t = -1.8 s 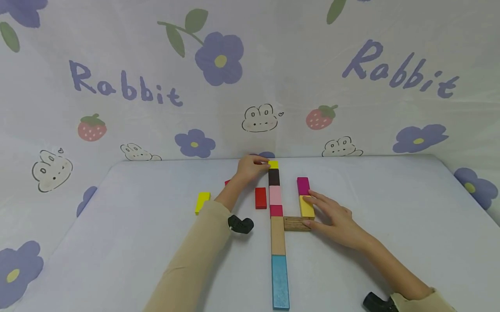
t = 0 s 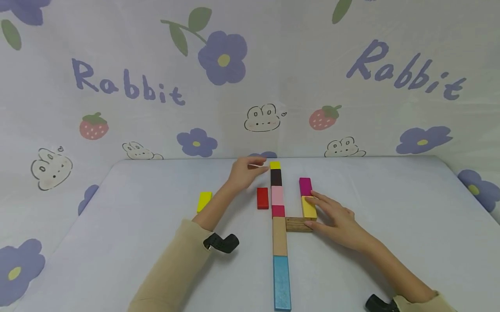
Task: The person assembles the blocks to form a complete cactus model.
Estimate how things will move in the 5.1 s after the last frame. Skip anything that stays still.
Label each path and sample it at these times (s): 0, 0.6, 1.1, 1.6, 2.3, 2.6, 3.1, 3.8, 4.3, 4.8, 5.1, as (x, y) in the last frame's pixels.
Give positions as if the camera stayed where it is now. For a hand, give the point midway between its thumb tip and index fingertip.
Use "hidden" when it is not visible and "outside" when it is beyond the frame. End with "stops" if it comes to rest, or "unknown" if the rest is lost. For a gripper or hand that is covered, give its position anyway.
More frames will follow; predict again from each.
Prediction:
red rectangular block: (263, 198) (263, 198) (262, 210) (259, 217) (257, 204) (259, 200) stops
left hand: (270, 164) (268, 183) (264, 194) (262, 208) (259, 198) (260, 195) (261, 195) (262, 197) (258, 193) (238, 187) (226, 185)

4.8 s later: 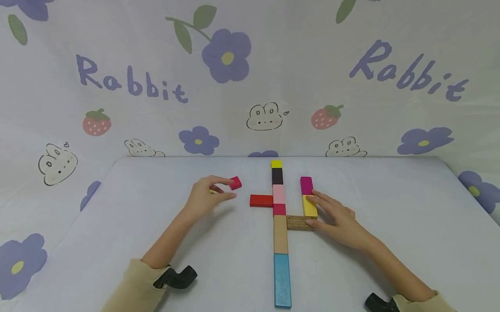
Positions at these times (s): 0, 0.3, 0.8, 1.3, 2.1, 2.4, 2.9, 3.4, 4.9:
bright yellow rectangular block: (206, 201) (206, 201) (206, 201) (206, 199) (206, 200) (206, 199) (210, 189) (225, 176) (250, 181)
left hand: (240, 186) (228, 183) (219, 186) (218, 193) (216, 196) (216, 194) (219, 185) (233, 174) (255, 178)

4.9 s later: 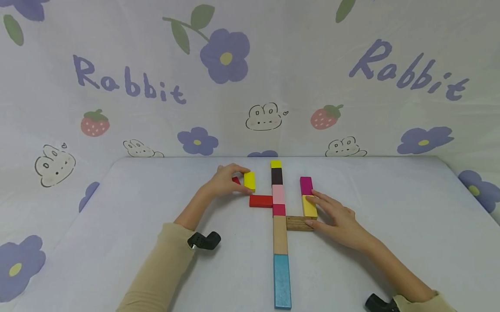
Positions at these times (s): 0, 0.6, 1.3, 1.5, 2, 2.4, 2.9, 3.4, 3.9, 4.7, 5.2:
small crimson square block: (235, 181) (235, 181) (235, 181) (235, 181) (235, 181) (235, 181) (234, 182) (233, 180) (241, 166) (250, 170) (250, 170)
left hand: (255, 179) (253, 177) (254, 179) (254, 180) (252, 178) (239, 174) (238, 181) (237, 177) (244, 165) (253, 167) (252, 167)

